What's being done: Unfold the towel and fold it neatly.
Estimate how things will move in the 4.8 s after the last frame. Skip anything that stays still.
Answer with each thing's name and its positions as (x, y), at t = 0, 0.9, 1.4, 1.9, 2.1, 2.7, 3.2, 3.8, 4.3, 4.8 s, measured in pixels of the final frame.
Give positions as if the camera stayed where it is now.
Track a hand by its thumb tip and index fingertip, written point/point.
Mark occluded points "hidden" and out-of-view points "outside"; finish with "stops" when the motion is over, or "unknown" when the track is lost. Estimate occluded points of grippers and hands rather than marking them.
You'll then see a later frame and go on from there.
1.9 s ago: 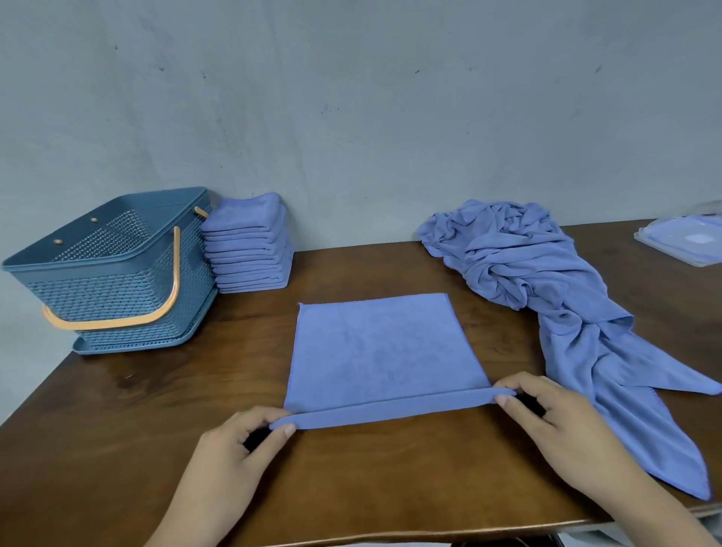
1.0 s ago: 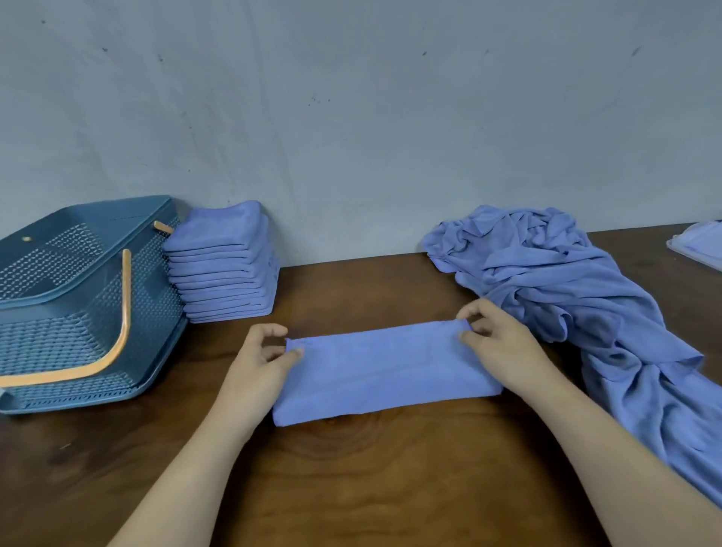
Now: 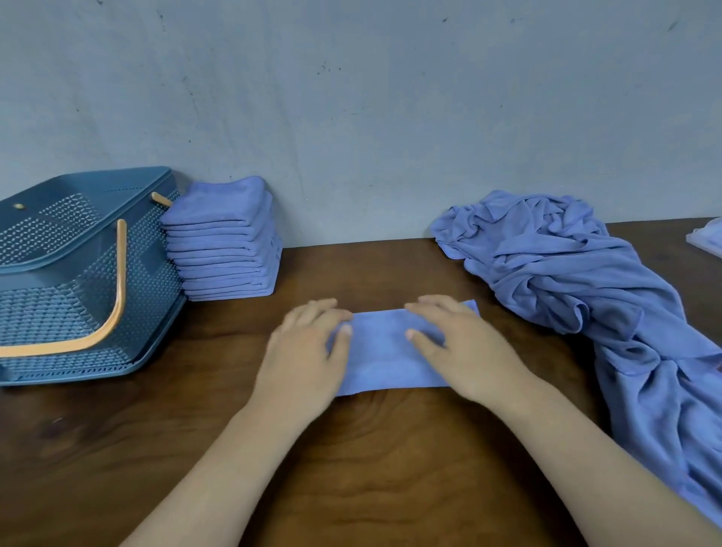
blue towel with printed logo: (381, 351) (376, 356) (394, 355) (399, 372) (403, 372) (403, 367) (416, 370) (394, 370) (348, 380) (336, 379)
left hand: (341, 325)/(348, 311) (298, 389)/(330, 344) (392, 377)/(390, 326) (397, 373)/(400, 337) (403, 388)/(408, 338) (405, 388)/(405, 335) (401, 398)/(397, 340) (340, 359)/(339, 324) (297, 363)/(305, 340) (292, 339)/(286, 330)
right hand: (416, 328)/(409, 302) (420, 376)/(421, 312) (422, 378)/(419, 315) (448, 341)/(460, 343) (453, 334)/(461, 325) (459, 352)/(448, 316) (485, 346)/(474, 305) (443, 336)/(430, 279) (350, 366)/(338, 302) (328, 387)/(316, 323)

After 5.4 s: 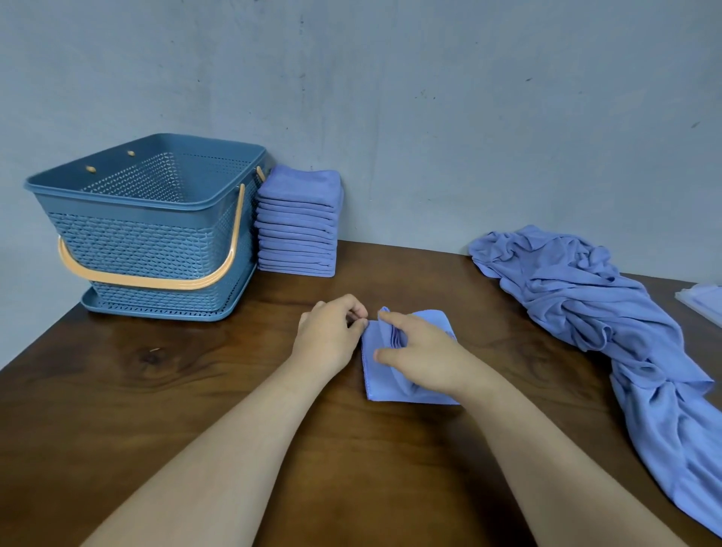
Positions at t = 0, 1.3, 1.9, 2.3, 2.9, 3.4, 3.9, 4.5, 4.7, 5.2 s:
blue towel with printed logo: (404, 356) (412, 364) (401, 360) (403, 345) (412, 330) (416, 340) (423, 333) (405, 314) (388, 283) (304, 141)
left hand: (364, 316)/(365, 319) (404, 330)/(417, 311) (351, 304)/(338, 319) (379, 316)/(359, 335) (395, 286)/(401, 288) (399, 286)/(406, 293) (406, 306)/(410, 303) (360, 284)/(380, 287) (336, 259)/(353, 272) (274, 233)/(275, 224)
right hand: (380, 349)/(379, 308) (389, 374)/(392, 314) (428, 333)/(439, 340) (432, 323)/(442, 331) (447, 299)/(442, 304) (447, 298)/(444, 305) (453, 297)/(455, 278) (427, 312)/(443, 262) (411, 274)/(415, 230) (320, 149)/(326, 131)

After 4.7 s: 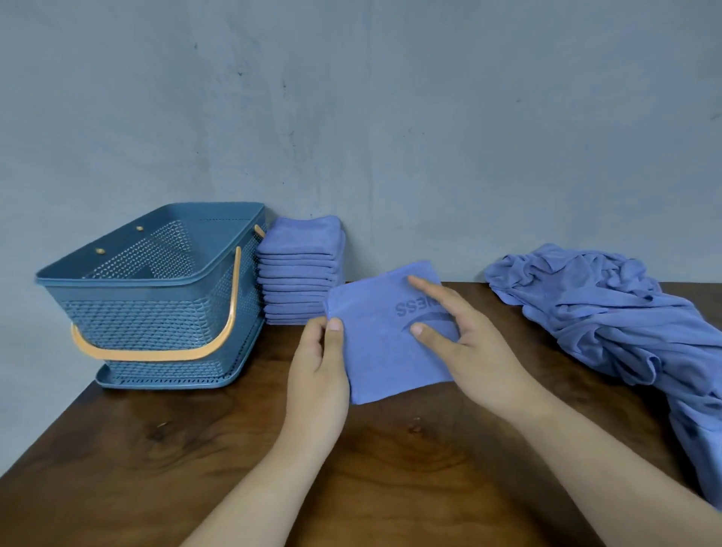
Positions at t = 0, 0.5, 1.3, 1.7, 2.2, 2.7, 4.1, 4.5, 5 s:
blue towel with printed logo: (389, 334) (298, 195) (282, 221) (302, 226) stops
blue microfiber towel: hidden hidden hidden hidden hidden hidden (488, 387) (496, 434) (516, 462)
left hand: (330, 317)/(350, 328) (263, 299)/(267, 286) (323, 319)/(327, 301) (325, 321)/(329, 304) (349, 337)/(349, 319) (431, 398)/(437, 378) (413, 359)/(397, 332) (433, 392)/(438, 360) (423, 373)/(423, 373)
right hand: (412, 324)/(409, 277) (312, 202)/(317, 183) (276, 212)/(278, 205) (260, 230)/(271, 222) (344, 271)/(346, 257) (567, 368)/(557, 344) (499, 370)/(486, 349) (504, 435)/(516, 425) (525, 391)/(535, 393)

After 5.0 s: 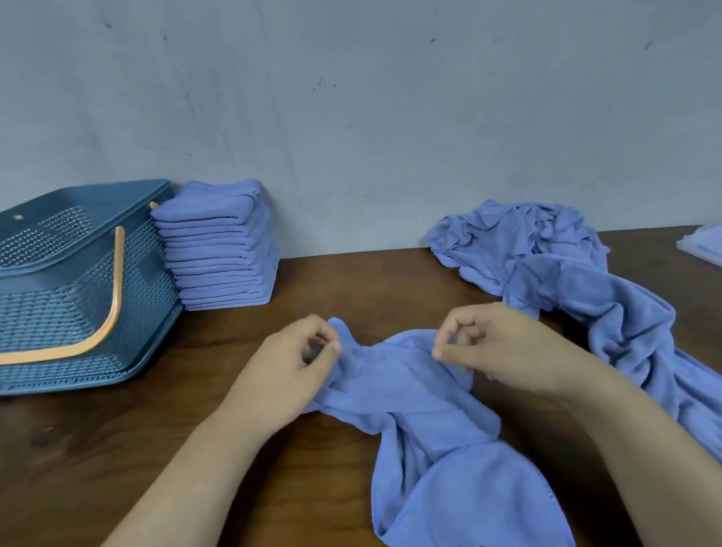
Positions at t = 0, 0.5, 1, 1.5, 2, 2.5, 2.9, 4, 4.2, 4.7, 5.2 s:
blue microfiber towel: (423, 429) (421, 424) (399, 383) (399, 394) (403, 382) (415, 378) (397, 365) (386, 399) (386, 402) (391, 400) (381, 395)
left hand: (332, 346)/(334, 345) (299, 334)/(307, 341) (277, 292)/(266, 266) (363, 363)/(369, 347) (311, 345)/(313, 321) (394, 421)/(400, 410) (300, 377)/(295, 393) (351, 368)/(334, 382) (339, 349)/(327, 365) (308, 308)/(299, 297) (336, 279)/(331, 276)
right hand: (432, 354)/(444, 355) (433, 339)/(451, 354) (419, 292)/(439, 227) (421, 340)/(410, 332) (450, 347)/(432, 337) (462, 346)/(466, 351) (483, 340)/(487, 350) (438, 382)/(452, 387) (432, 352)/(445, 365) (448, 320)/(475, 343) (440, 329)/(437, 308)

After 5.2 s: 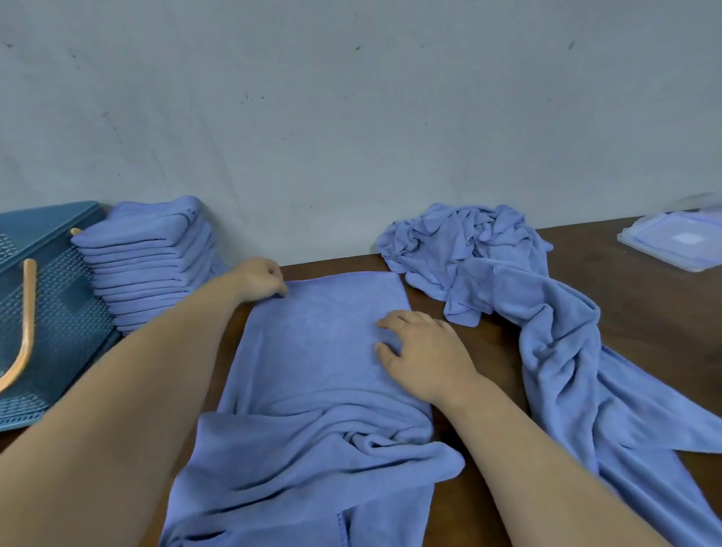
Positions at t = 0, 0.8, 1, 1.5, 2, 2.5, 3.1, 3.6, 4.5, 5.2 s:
blue microfiber towel: (322, 412) (319, 412) (319, 414) (321, 410) (314, 420) (312, 425) (312, 436) (320, 475) (325, 509) (330, 384)
left hand: (283, 293)/(276, 290) (250, 293)/(246, 281) (243, 279)/(249, 268) (301, 308)/(286, 287) (206, 427)/(218, 427) outside/(256, 529) outside outside outside (237, 316)/(222, 303)
right hand: (379, 341)/(379, 319) (378, 338)/(377, 316) (379, 331)/(380, 308) (383, 339)/(385, 315) (374, 342)/(370, 336) (425, 426)/(415, 428) (471, 513)/(458, 509) (440, 544)/(434, 517) (532, 518)/(482, 501) (400, 301)/(404, 271)

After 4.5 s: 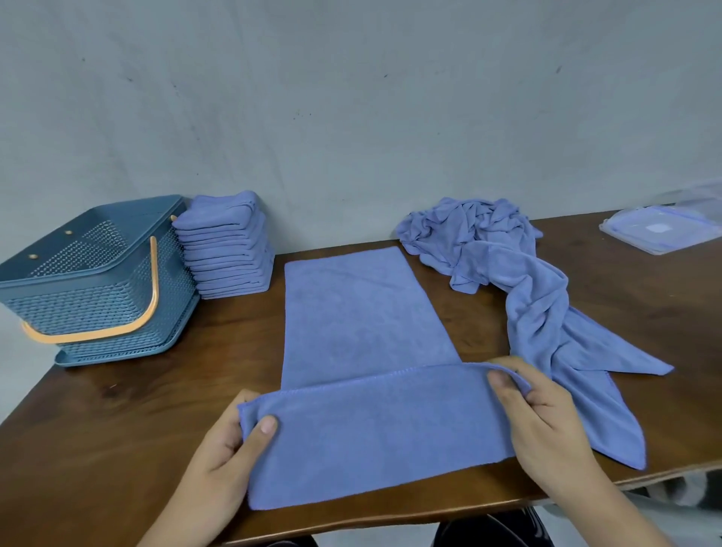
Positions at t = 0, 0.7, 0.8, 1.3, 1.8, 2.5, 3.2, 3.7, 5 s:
blue microfiber towel: (372, 383) (364, 332) (362, 333) (364, 375) (366, 404) (369, 387) (371, 387) (369, 384) (365, 373)
left hand: (277, 418)/(276, 431) (296, 281)/(283, 272) (327, 297)/(320, 283) (353, 363)/(340, 326) (348, 362)/(344, 338) (309, 315)/(297, 292) (305, 354)/(300, 348) (294, 346)/(279, 342) (280, 300)/(288, 296)
right hand: (491, 371)/(466, 374) (416, 272)/(419, 250) (387, 289)/(380, 268) (375, 351)/(375, 318) (368, 360)/(365, 337) (403, 306)/(402, 283) (424, 331)/(419, 326) (432, 329)/(432, 329) (415, 277)/(402, 275)

